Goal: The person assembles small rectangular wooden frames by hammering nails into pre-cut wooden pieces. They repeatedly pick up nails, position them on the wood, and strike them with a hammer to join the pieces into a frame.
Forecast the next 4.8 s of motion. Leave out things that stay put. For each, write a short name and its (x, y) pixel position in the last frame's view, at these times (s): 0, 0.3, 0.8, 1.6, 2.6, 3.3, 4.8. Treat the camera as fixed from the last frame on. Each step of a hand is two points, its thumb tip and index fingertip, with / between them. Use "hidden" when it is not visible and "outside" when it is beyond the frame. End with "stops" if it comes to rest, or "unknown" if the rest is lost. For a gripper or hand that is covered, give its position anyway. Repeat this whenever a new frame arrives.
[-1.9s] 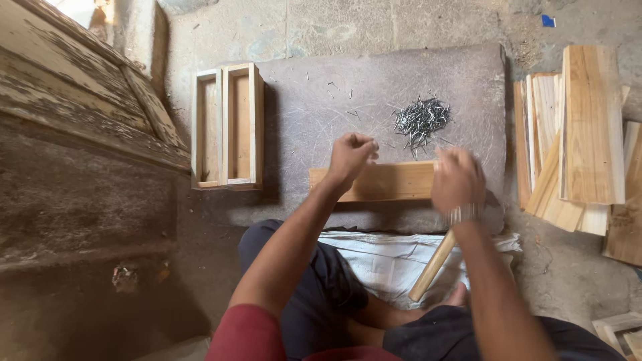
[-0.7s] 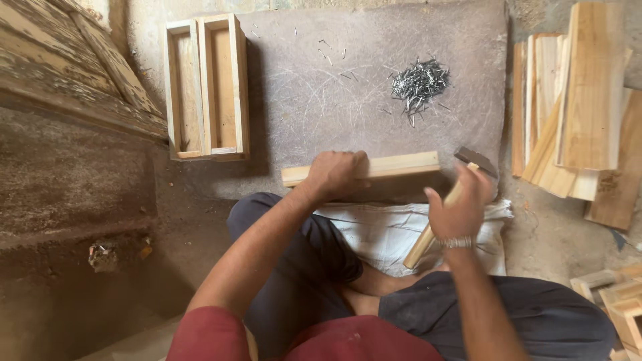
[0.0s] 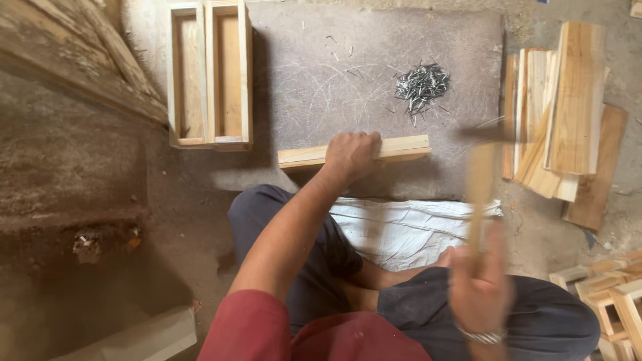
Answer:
hammer with wooden handle: (480, 196) (484, 201) (441, 213) (536, 230) (451, 203) (448, 190) (438, 193)
narrow wooden box with base: (355, 153) (356, 154) (365, 150) (389, 145) (365, 164) (359, 165) (348, 149)
left hand: (383, 161)/(371, 143) (383, 161)/(372, 146) (372, 165)/(370, 129) (347, 159)/(335, 147) (367, 142)/(363, 127) (386, 103)/(386, 102) (391, 131)/(399, 126)
right hand: (470, 253)/(501, 232) (430, 235)/(454, 214) (422, 252)/(444, 230) (440, 236)/(463, 212) (436, 218)/(447, 201) (416, 215)/(447, 210) (424, 210)/(419, 207)

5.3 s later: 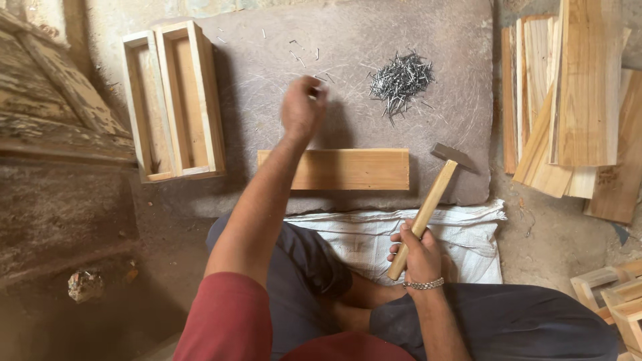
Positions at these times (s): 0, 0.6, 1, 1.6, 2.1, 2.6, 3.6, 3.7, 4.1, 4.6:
hammer with wooden handle: (428, 208) (427, 208) (432, 212) (424, 229) (438, 212) (416, 204) (405, 199) (428, 184) (421, 189) (451, 237)
small metal nail: hidden hidden (372, 147) (390, 154) (392, 150) hidden hidden hidden hidden hidden
left hand: (327, 94)/(321, 88) (367, 98)/(370, 95) (374, 149)/(378, 142) (379, 156)/(386, 148) (381, 152)/(388, 146) (383, 156)/(381, 119) (371, 148)/(368, 117) (371, 145)/(367, 117) (369, 139)/(364, 117) (314, 200)/(314, 147)
right hand: (405, 227)/(403, 222) (405, 225)/(404, 219) (411, 230)/(443, 216) (402, 162)/(403, 153) (427, 227)/(421, 222) (406, 247)/(427, 216) (411, 238)/(421, 213) (427, 234)/(441, 208) (416, 237)/(430, 209) (435, 256)/(459, 232)

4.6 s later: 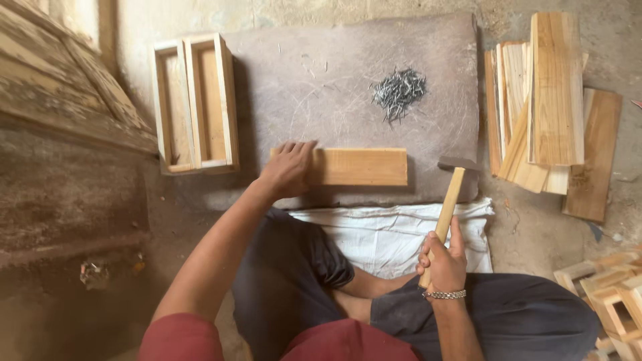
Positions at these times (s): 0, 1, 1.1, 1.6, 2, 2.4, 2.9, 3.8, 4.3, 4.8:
hammer with wooden handle: (446, 216) (457, 209) (457, 211) (397, 240) (358, 238) (358, 238) (362, 239) (360, 146) (362, 131) (364, 137)
narrow wooden box with base: (339, 166) (378, 157) (378, 157) (381, 150) (379, 143) (385, 151) (380, 145) stops
left hand: (320, 186)/(322, 135) (383, 114)/(378, 115) (376, 108)/(372, 108) (340, 122)/(342, 116) (344, 125)/(345, 119) (343, 128)/(348, 121) (345, 127)/(348, 120) (347, 132)/(333, 97) (345, 133)/(325, 95) (334, 128)/(326, 101)
right hand: (432, 235)/(453, 215) (437, 227)/(456, 210) (437, 229)/(456, 213) (388, 267)/(405, 238) (382, 193)/(384, 180) (354, 133)/(355, 128) (372, 248)/(370, 241) (378, 186)/(386, 155) (376, 176)/(386, 142) (373, 173)/(385, 140)

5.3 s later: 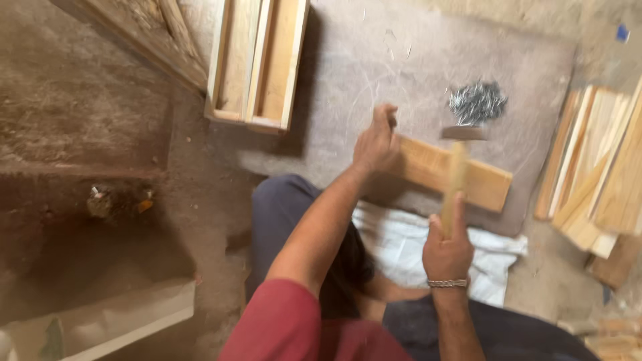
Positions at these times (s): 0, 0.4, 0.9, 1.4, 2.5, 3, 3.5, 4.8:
hammer with wooden handle: (454, 183) (499, 256) (492, 260) (477, 257) (440, 250) (437, 267) stops
narrow wooden box with base: (439, 168) (441, 173) (382, 151) (331, 110) (251, 82) stops
open rectangular wooden frame: hidden hidden hidden hidden hidden outside outside (401, 187)
left hand: (391, 127)/(387, 103) (412, 181)/(436, 140) (353, 165)/(357, 153) (347, 143)/(325, 126) (314, 84)/(300, 56) (443, 245)/(452, 230) (425, 255)/(432, 245) (346, 196)/(340, 186)
right hand: (429, 218)/(453, 196) (467, 267)/(505, 253) (466, 263)/(501, 253) (454, 263)/(487, 253) (427, 261)/(439, 250) outside outside (417, 204)/(409, 194)

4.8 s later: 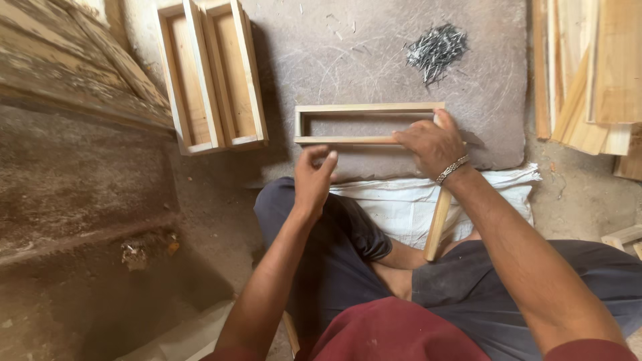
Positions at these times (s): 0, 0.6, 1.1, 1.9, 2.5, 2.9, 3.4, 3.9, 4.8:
hammer with wooden handle: (441, 206) (466, 184) (477, 181) stops
wooden plank with dark edge streak: (618, 50) (618, 50) (618, 50) outside (440, 203) (414, 207) (404, 229) (439, 257) (436, 261)
left hand: (333, 155)/(327, 149) (301, 129)/(297, 130) (299, 131)/(301, 129) (310, 126)/(304, 127) (364, 144)/(367, 129) (330, 186)/(324, 176) (314, 203)/(306, 198) (334, 238)/(312, 225) (337, 241)/(321, 227)
right hand: (405, 139)/(395, 132) (456, 185)/(479, 173) (459, 189)/(490, 176) (608, 104)/outside (525, 231)/(469, 225) (495, 210)/(479, 207) (500, 230)/(482, 227) (527, 285)/(532, 272) (516, 288)/(528, 278)

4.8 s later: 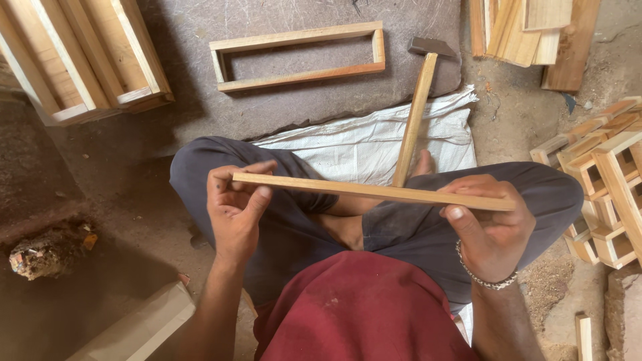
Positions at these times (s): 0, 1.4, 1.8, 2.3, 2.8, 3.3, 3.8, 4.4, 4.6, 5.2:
open rectangular wooden frame: (298, 57) (298, 57) (298, 57) (298, 57) (292, 30) (298, 45) (294, 41) (298, 39) (296, 35) (287, 30)
wooden plank with dark edge streak: (373, 192) (316, 95) (309, 40) (299, 45) (294, 40) (297, 41) (293, 37) (297, 34) (295, 31) (286, 26)
left hand: (266, 188)/(244, 174) (222, 107)/(206, 84) (227, 50)/(221, 44) (243, 98)/(190, 21) (218, 84)/(213, 15) (219, 80)/(217, 18) (236, 81)/(177, 12) (232, 83)/(201, 47) (227, 84)/(178, 3) (195, 64)/(195, 18)
right hand: (454, 205)/(464, 194) (395, 123)/(399, 62) (384, 30)/(393, 47) (369, 82)/outside (377, 66)/(353, 3) (375, 65)/(356, 1) (354, 71)/outside (359, 70)/outside (362, 67)/outside (365, 49)/outside

